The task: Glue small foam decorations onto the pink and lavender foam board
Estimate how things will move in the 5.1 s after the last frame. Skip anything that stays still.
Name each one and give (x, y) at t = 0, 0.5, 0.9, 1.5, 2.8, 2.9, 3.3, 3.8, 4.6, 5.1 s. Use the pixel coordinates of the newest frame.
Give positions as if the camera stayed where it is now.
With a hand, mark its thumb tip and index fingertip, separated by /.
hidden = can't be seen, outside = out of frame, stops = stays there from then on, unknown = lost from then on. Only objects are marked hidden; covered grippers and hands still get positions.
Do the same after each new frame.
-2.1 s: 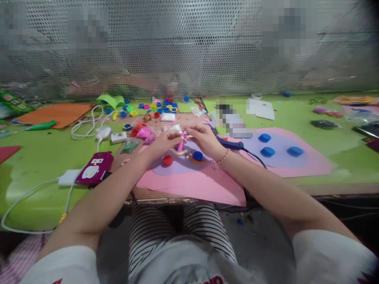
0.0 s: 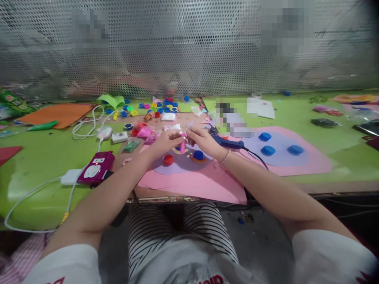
pink foam clay strip: (183, 144) (183, 144) (183, 145) (183, 139) (183, 145) (183, 145) (183, 146) (183, 144) (182, 135) (187, 134)
left hand: (186, 139)/(186, 140) (186, 140)/(186, 141) (186, 140)/(188, 140) (187, 141)/(186, 140) (190, 142)/(186, 143) (190, 142)/(186, 143) (189, 142)/(185, 142) (189, 139)/(187, 140) (181, 136)/(180, 129) (180, 133)/(180, 129)
right hand: (184, 131)/(190, 140) (184, 131)/(189, 140) (186, 128)/(190, 140) (185, 132)/(189, 141) (184, 132)/(189, 140) (184, 131)/(189, 141) (183, 133)/(189, 142) (186, 130)/(188, 135) (183, 139)/(183, 135) (187, 137)/(183, 132)

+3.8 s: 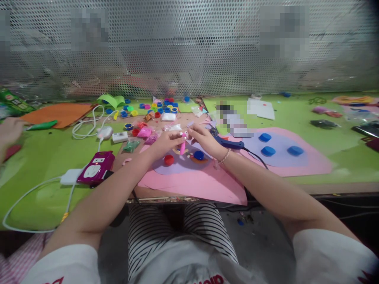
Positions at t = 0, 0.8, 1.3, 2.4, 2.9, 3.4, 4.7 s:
pink foam clay strip: (183, 144) (182, 135) (187, 134) (188, 134) (192, 138) (191, 137) hidden
small clear bag of pale pink clay: (152, 138) hidden hidden hidden hidden hidden (176, 140)
left hand: (189, 140)/(187, 140) (182, 136)/(181, 129) (180, 133)/(180, 129) (168, 125)/(170, 123) (158, 141)/(164, 129) (160, 128)/(165, 130) (182, 137)/(186, 134)
right hand: (186, 130)/(188, 135) (183, 139)/(183, 135) (187, 137)/(184, 132) (190, 136)/(187, 134) (191, 141)/(190, 141) (189, 139)/(188, 138) (183, 144)/(174, 145)

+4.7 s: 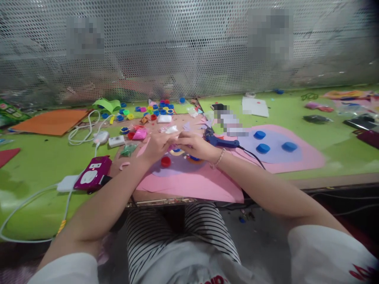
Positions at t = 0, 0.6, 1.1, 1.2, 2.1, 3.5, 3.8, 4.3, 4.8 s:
left hand: (177, 139)/(181, 135) (179, 137)/(175, 130) (179, 135)/(176, 137) (180, 135)/(177, 139) (179, 133)/(178, 137) (176, 132)/(172, 137) (179, 134)/(175, 139) (179, 136)/(176, 142) (184, 141)/(182, 144)
right hand: (178, 146)/(170, 147) (181, 140)/(171, 135) (178, 136)/(175, 135) (178, 136)/(177, 137) (179, 134)/(175, 134) (182, 134)/(184, 133) (180, 138)/(182, 139) (181, 139)/(176, 143) (178, 142)/(178, 147)

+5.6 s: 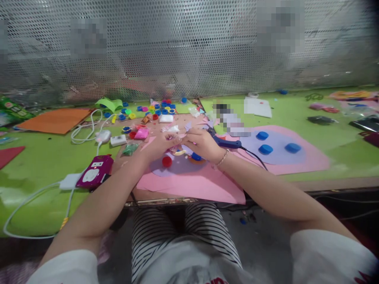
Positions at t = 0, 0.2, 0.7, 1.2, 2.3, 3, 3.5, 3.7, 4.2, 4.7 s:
pink foam clay strip: (188, 143) (188, 143) (188, 143) (188, 143) (182, 140) (178, 138) (178, 140) (180, 143) (182, 147) (182, 150)
small clear bag of pale pink clay: (173, 140) (172, 140) (161, 134) (157, 133) hidden hidden hidden hidden (154, 139) (154, 139)
left hand: (182, 139)/(180, 144) (183, 138)/(177, 142) (168, 124)/(164, 129) (161, 135)/(160, 129) (171, 134)/(171, 129) (179, 134)/(177, 129) (179, 134)/(179, 131) (183, 139)/(182, 134) (186, 142)/(186, 142) (186, 144)/(187, 142)
right hand: (182, 141)/(180, 145) (183, 139)/(181, 142) (187, 126)/(187, 136) (182, 134)/(187, 135) (183, 139)/(183, 141) (179, 138)/(179, 139) (181, 134)/(182, 134) (182, 134)/(184, 133) (183, 134)/(181, 132) (181, 139)/(179, 135)

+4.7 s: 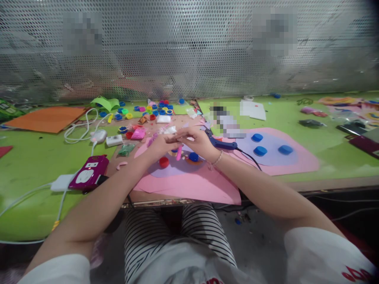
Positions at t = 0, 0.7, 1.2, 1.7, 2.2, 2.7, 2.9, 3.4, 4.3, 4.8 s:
left hand: (184, 145)/(185, 143) (183, 146)/(184, 144) (183, 147)/(183, 144) (183, 145)/(183, 144) (183, 143)/(183, 142) (181, 144)/(184, 143) (182, 144)/(183, 145) (182, 145)/(184, 143) (183, 143)/(183, 141) (181, 140)/(179, 135)
right hand: (178, 140)/(176, 136) (178, 139)/(176, 138) (178, 139)/(176, 138) (182, 139)/(174, 138) (180, 138)/(177, 130) (178, 138)/(177, 137) (179, 136)/(177, 137) (177, 138)/(178, 137) (183, 129)/(180, 135) (179, 134)/(178, 134)

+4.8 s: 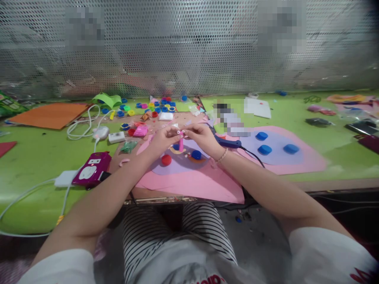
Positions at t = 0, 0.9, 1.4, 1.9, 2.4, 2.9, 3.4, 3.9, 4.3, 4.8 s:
pink foam clay strip: (181, 142) (181, 143) (179, 138) (178, 138) (176, 138) (176, 137) (177, 138) (185, 134) (190, 137) (189, 138)
left hand: (184, 137)/(181, 133) (182, 135)/(181, 135) (178, 129)/(175, 130) (176, 131)/(177, 125) (175, 130)/(175, 130) (173, 126)/(176, 129) (174, 128)/(175, 129) (159, 134)/(166, 128) (162, 141)/(164, 134) (163, 133)/(161, 133)
right hand: (182, 131)/(181, 131) (181, 133)/(180, 134) (179, 137)/(179, 133) (181, 141)/(178, 138) (181, 142)/(178, 139) (181, 141)/(178, 139) (182, 140)/(178, 139) (190, 137)/(186, 134) (194, 137)/(193, 138) (192, 138)/(192, 139)

